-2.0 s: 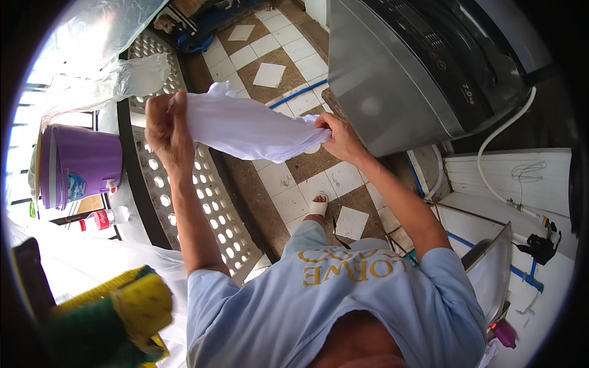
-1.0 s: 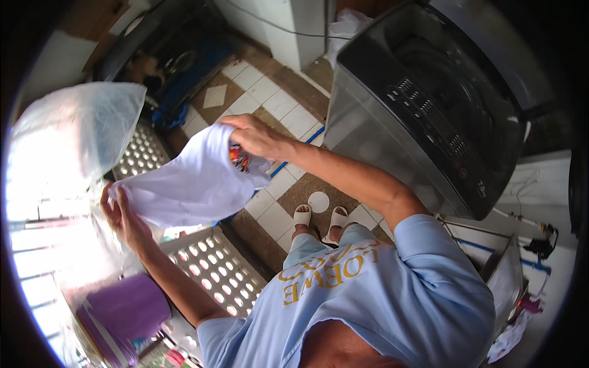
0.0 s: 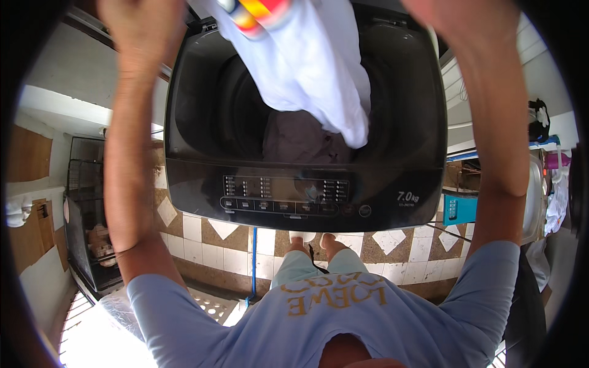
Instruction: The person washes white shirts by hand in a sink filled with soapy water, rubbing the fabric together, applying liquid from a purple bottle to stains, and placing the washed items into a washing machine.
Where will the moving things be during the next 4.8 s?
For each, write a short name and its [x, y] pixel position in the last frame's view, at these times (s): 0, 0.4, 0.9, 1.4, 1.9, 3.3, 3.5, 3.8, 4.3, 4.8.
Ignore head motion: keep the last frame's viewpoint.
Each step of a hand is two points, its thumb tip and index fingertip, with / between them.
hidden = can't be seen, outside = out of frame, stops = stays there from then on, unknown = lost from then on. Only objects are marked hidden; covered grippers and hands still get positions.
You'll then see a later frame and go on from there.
white shirt with colorful print: [308, 64] [292, 72] [350, 124] hidden hidden hidden hidden hidden hidden hidden
plain white shirt: hidden hidden hidden [512, 210] [512, 210] [522, 216] [532, 215] [537, 219] [526, 218] [525, 218]

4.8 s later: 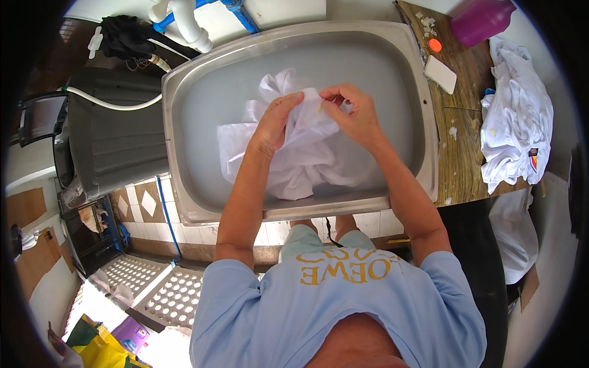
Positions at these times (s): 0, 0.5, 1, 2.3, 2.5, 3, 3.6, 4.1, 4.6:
plain white shirt: [293, 145] [301, 136] [301, 131] [297, 142] [294, 133] [295, 146] [286, 136] [290, 131] [308, 137]
small yellowish sticker: [321, 108] [322, 105] [436, 30] hidden hidden hidden hidden hidden hidden
left hand: [301, 94]/[314, 99] [298, 94]/[313, 95] [287, 93]/[303, 93] [330, 81]/[329, 83] [349, 90]/[341, 93] [332, 70]/[330, 69] [331, 67]/[324, 76] [356, 82]/[349, 85] [338, 63]/[333, 69]
right hand: [327, 105]/[325, 97] [329, 103]/[330, 99] [441, 29]/[441, 27] [324, 67]/[311, 71] [336, 65]/[323, 69] [335, 67]/[321, 73] [348, 68]/[342, 82] [349, 66]/[344, 84] [345, 65]/[328, 67]

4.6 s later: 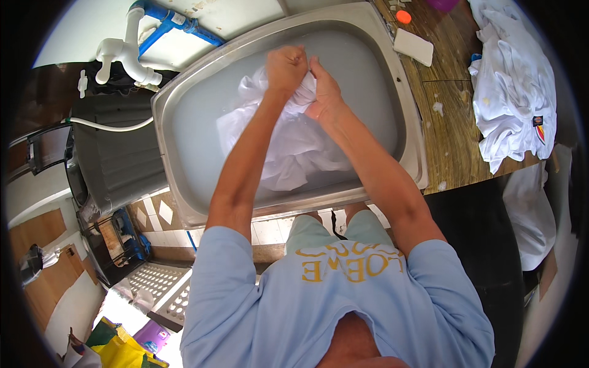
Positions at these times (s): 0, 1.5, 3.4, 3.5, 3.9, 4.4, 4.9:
plain white shirt: [287, 133] [306, 121] [285, 135] [287, 135] [291, 130] [297, 127] [299, 124]
right hand: [316, 56]/[299, 61] [343, 40]/[322, 51] [305, 57]/[290, 66] [303, 56]/[287, 63] [323, 54]/[306, 56] [323, 53]/[309, 58] [349, 43]/[336, 52]

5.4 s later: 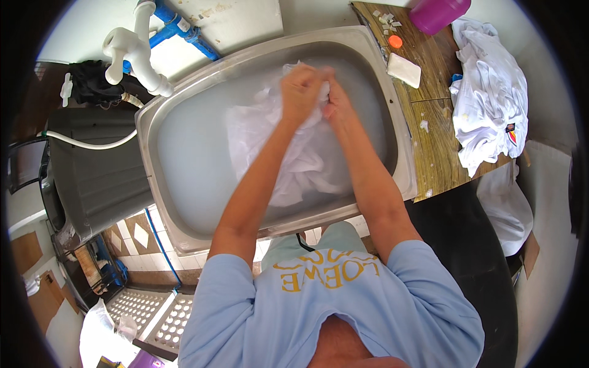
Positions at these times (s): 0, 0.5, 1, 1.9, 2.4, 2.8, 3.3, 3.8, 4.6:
plain white shirt: [287, 147] [286, 133] [287, 150] [284, 153] [284, 147] [287, 145] [294, 138] [290, 140] [282, 154]
left hand: [328, 75]/[322, 81] [353, 99]/[349, 98] [288, 72]/[280, 87] [275, 75]/[270, 95] [221, 89]/[243, 108] [240, 81]/[247, 100] [279, 88]/[270, 94] [250, 78]/[270, 83] [298, 65]/[294, 80]
right hand: [329, 70]/[313, 73] [336, 77]/[328, 85] [312, 73]/[301, 89] [301, 75]/[294, 93] [305, 86]/[303, 85] [315, 80]/[312, 76] [312, 78]/[316, 77] [308, 71]/[298, 76] [300, 73]/[281, 81]

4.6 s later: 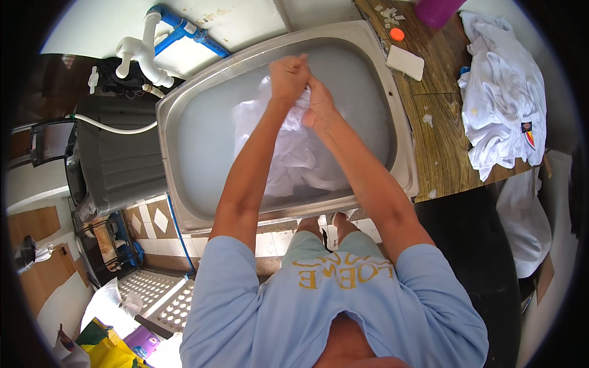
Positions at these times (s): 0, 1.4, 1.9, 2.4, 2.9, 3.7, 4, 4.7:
plain white shirt: [290, 143] [294, 141] [299, 129] stops
left hand: [309, 59]/[305, 73] [319, 62]/[315, 74] [279, 72]/[275, 88] [282, 86]/[292, 83] [272, 83]/[288, 81] [276, 78]/[285, 82] [275, 79]/[281, 86] [272, 78]/[282, 78]
right hand: [313, 67]/[294, 73] [319, 66]/[304, 70] [328, 56]/[328, 65] [326, 65]/[332, 68] [328, 67]/[334, 70] [334, 64]/[342, 66] [335, 67]/[343, 68] [330, 67]/[335, 66]

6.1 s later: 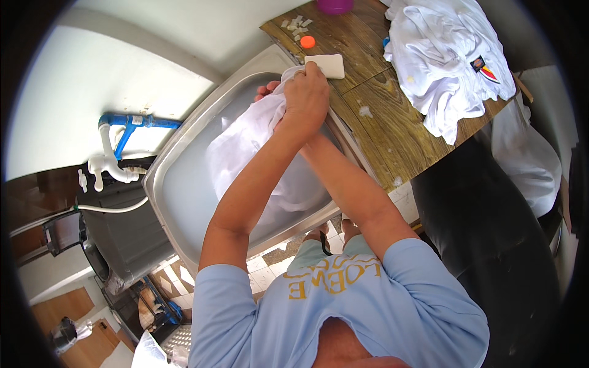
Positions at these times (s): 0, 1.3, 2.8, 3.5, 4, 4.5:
plain white shirt: [250, 143] [244, 169] [249, 166] [252, 171] [268, 166] [252, 170]
left hand: [314, 87]/[313, 77] [279, 108]/[276, 116] [267, 97]/[264, 105] [270, 104]/[267, 114] [255, 118]/[249, 126] [245, 99]/[263, 109]
right hand: [287, 83]/[274, 87] [270, 105]/[262, 110] [277, 97]/[271, 109] [265, 96]/[254, 109] [275, 102]/[283, 96] [275, 94]/[267, 99]

